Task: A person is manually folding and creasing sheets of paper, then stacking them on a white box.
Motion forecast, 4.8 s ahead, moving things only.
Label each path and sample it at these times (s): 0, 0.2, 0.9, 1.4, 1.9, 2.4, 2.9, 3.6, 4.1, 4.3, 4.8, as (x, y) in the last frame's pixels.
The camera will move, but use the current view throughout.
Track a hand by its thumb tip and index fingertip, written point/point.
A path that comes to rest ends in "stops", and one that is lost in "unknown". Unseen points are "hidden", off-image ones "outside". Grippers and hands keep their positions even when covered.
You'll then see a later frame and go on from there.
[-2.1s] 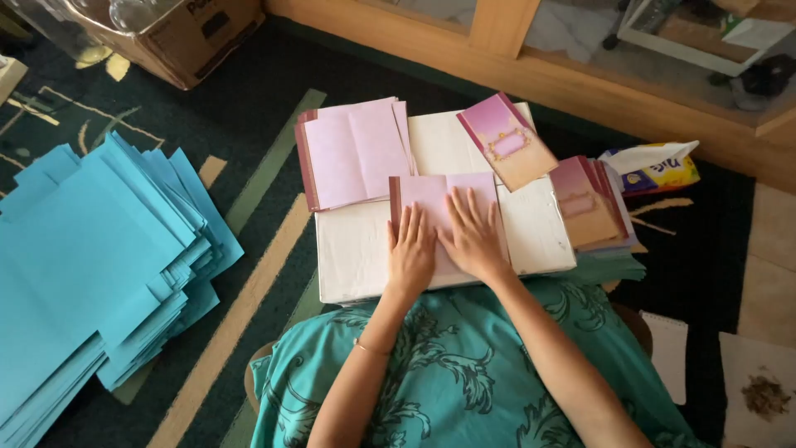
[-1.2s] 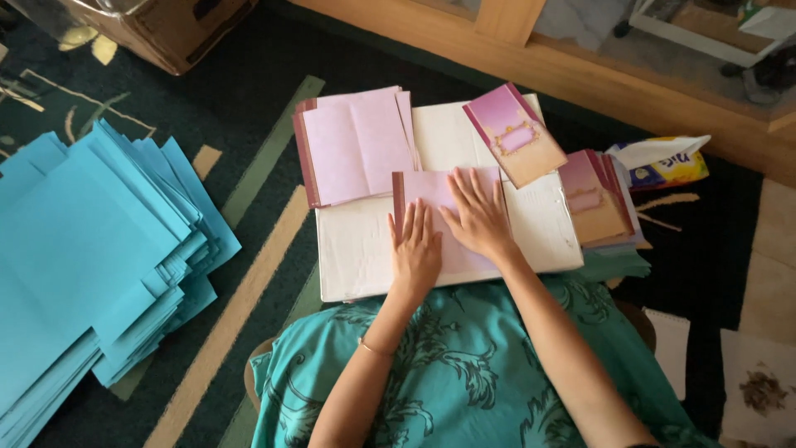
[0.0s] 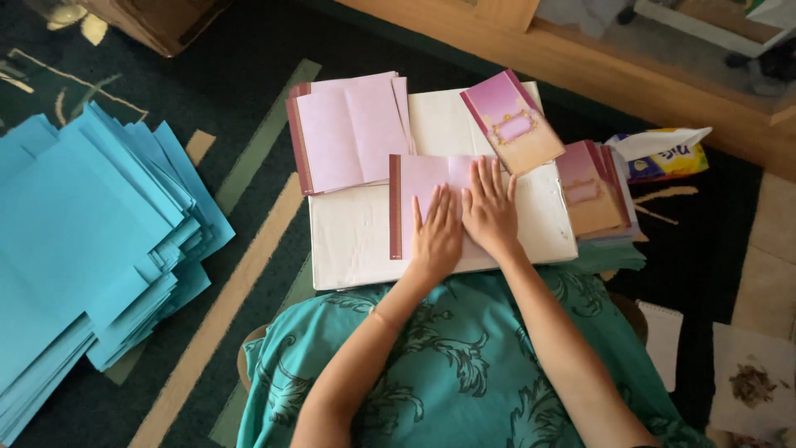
left hand: (458, 223)/(455, 194) (453, 216)/(455, 188) (452, 199)/(447, 173) (414, 195)/(394, 166) (417, 196)/(400, 168) (418, 197)/(399, 168) (416, 199)/(399, 169) (456, 218)/(458, 188) (455, 208)/(451, 180) (457, 192)/(448, 165) (462, 235)/(447, 203)
right hand: (464, 191)/(473, 165) (464, 194)/(472, 166) (462, 192)/(469, 164) (450, 205)/(450, 175) (436, 203)/(439, 174) (434, 226)/(434, 192) (431, 232)/(431, 199) (463, 188)/(472, 157) stops

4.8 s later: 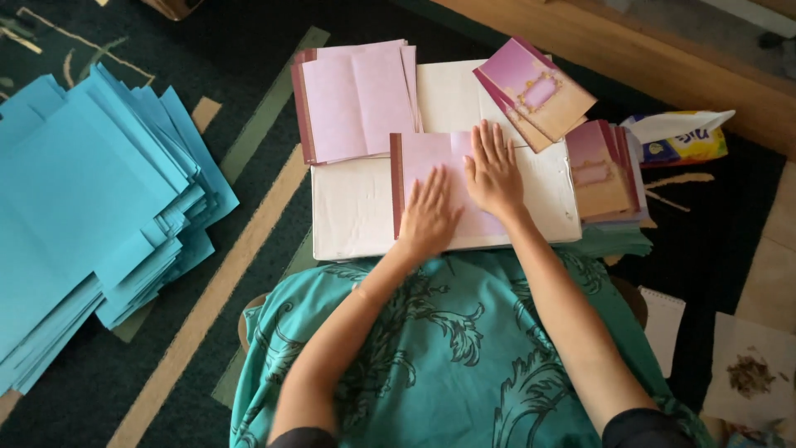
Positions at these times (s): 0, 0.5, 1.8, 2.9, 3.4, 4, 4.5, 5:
pink folded card with maroon edge: (449, 184) (447, 184) (356, 99) stops
pink folded card with maroon edge: (537, 90) (537, 90) (537, 90) (484, 170) (475, 185) (481, 161) (468, 175) (463, 190)
left hand: (463, 208)/(450, 174) (422, 167)/(384, 140) (372, 125)/(353, 93) (467, 209)/(466, 163) (458, 249)/(470, 199) (437, 174)/(442, 150) (411, 186)/(396, 154) (440, 187)/(435, 160)
right hand: (466, 160)/(475, 129) (463, 160)/(473, 129) (400, 114)/(404, 74) (483, 195)/(487, 192) (505, 154)/(507, 150) (498, 146)/(519, 123) (436, 202)/(447, 163) (445, 207)/(443, 170)

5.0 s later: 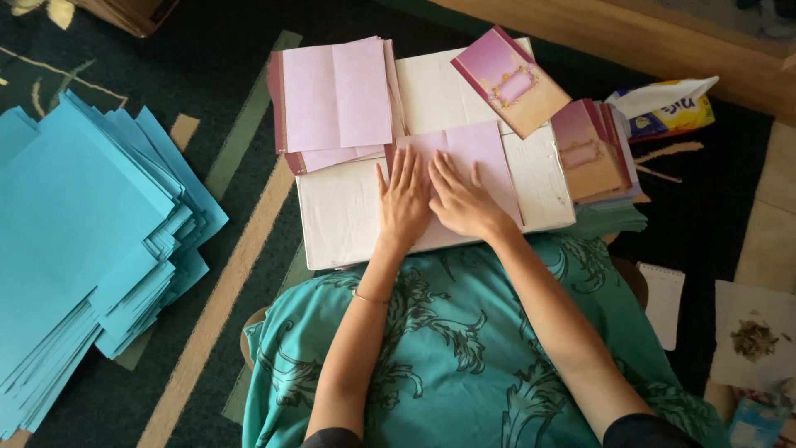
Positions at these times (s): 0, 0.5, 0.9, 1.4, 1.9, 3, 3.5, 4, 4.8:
left hand: (430, 182)/(422, 154) (427, 179)/(420, 153) (429, 180)/(421, 154) (428, 181)/(422, 153) (437, 186)/(425, 159) (475, 199)/(468, 168) (444, 161)/(426, 135) (413, 193)/(399, 163) (414, 194)/(399, 164)
right hand: (437, 202)/(431, 164) (443, 171)/(444, 129) (436, 165)/(449, 127) (435, 232)/(439, 184) (471, 161)/(479, 128) (472, 162)/(477, 131) (473, 161)/(479, 130) (468, 164)/(480, 131) (450, 143)/(476, 107)

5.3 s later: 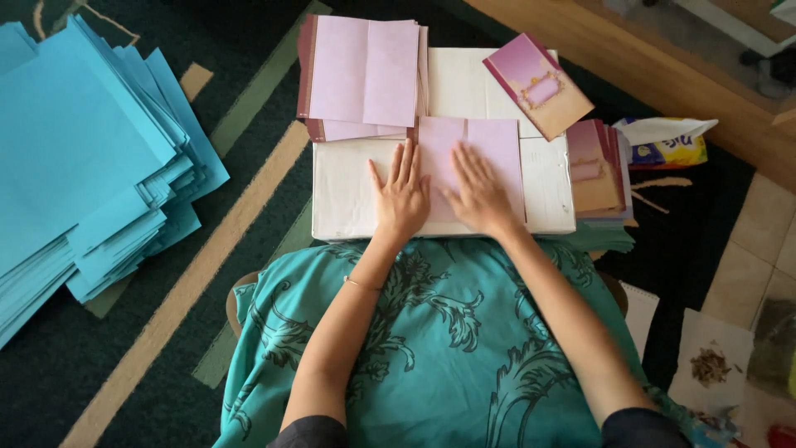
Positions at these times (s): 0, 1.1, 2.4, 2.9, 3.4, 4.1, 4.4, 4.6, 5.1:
pink folded card with maroon edge: (465, 171) (465, 167) (383, 62) (368, 66) stops
pink folded card with maroon edge: (539, 87) (539, 87) (539, 87) (539, 87) (513, 123) (467, 164) (472, 158) (467, 158) (468, 170)
left hand: (428, 178)/(419, 146) (455, 165)/(436, 131) (326, 52)/(314, 22) (316, 68)/(299, 38) (423, 140)/(425, 108) (445, 193)/(449, 190) (431, 146)/(441, 139) (420, 166)/(412, 133) (438, 179)/(440, 152)
right hand: (443, 187)/(450, 150) (486, 149)/(501, 120) (434, 69)/(446, 37) (428, 74)/(447, 47) (487, 158)/(498, 129) (511, 132)/(510, 130) (534, 129)/(548, 103) (465, 142)/(483, 127) (453, 171)/(463, 142)

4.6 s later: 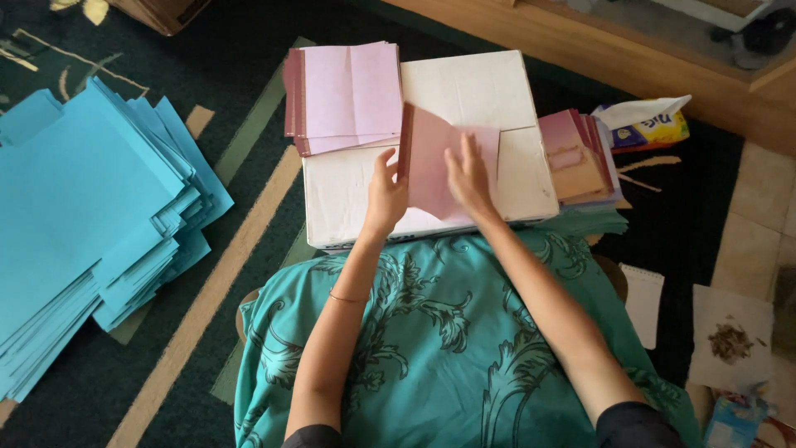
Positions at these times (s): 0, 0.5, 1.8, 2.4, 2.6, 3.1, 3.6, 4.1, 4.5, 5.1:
pink folded card with maroon edge: (448, 165) (451, 177) stops
left hand: (404, 179)/(393, 149) (423, 189)/(422, 163) (426, 192)/(420, 165) (425, 191)/(419, 165) (426, 192)/(419, 164) (468, 200)/(464, 170) (463, 166)/(457, 144) (450, 154)/(438, 128) (475, 213)/(468, 180) (416, 185)/(402, 155)
right hand: (445, 151)/(462, 134) (438, 180)/(445, 151) (435, 179)/(438, 149) (431, 180)/(440, 150) (449, 189)/(449, 157) (485, 152)/(497, 123) stops

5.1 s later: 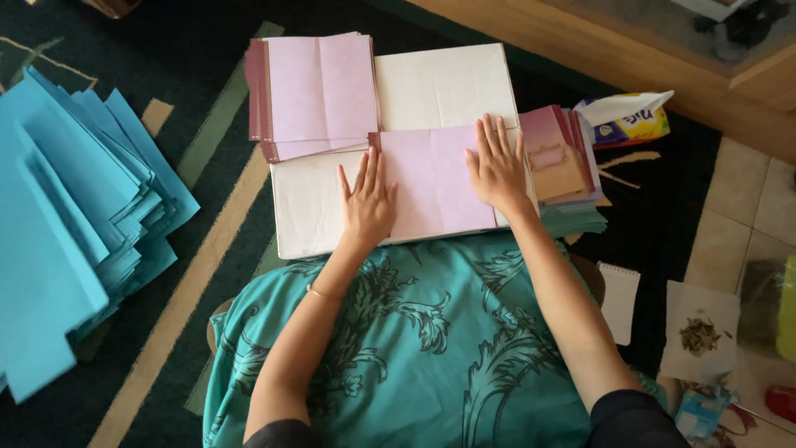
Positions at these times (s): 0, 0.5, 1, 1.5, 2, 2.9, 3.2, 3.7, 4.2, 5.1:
pink folded card with maroon edge: (432, 182) (426, 180) (431, 182) (434, 183) (433, 183) (432, 183) (433, 183) (432, 183) (431, 184) (332, 99)
left hand: (397, 185)/(383, 154) (389, 187)/(377, 154) (394, 187)/(381, 155) (396, 187)/(383, 155) (395, 188)/(382, 154) (396, 186)/(383, 155) (395, 187)/(383, 156) (451, 201)/(450, 169) (407, 176)/(373, 146) (293, 92)/(273, 59)
right hand: (466, 153)/(478, 123) (415, 169)/(407, 144) (412, 184)/(412, 153) (412, 209)/(401, 175) (401, 190)/(402, 153) (438, 156)/(457, 121) (423, 208)/(425, 169) (460, 166)/(470, 134) (459, 166)/(469, 134) (359, 107)/(364, 76)

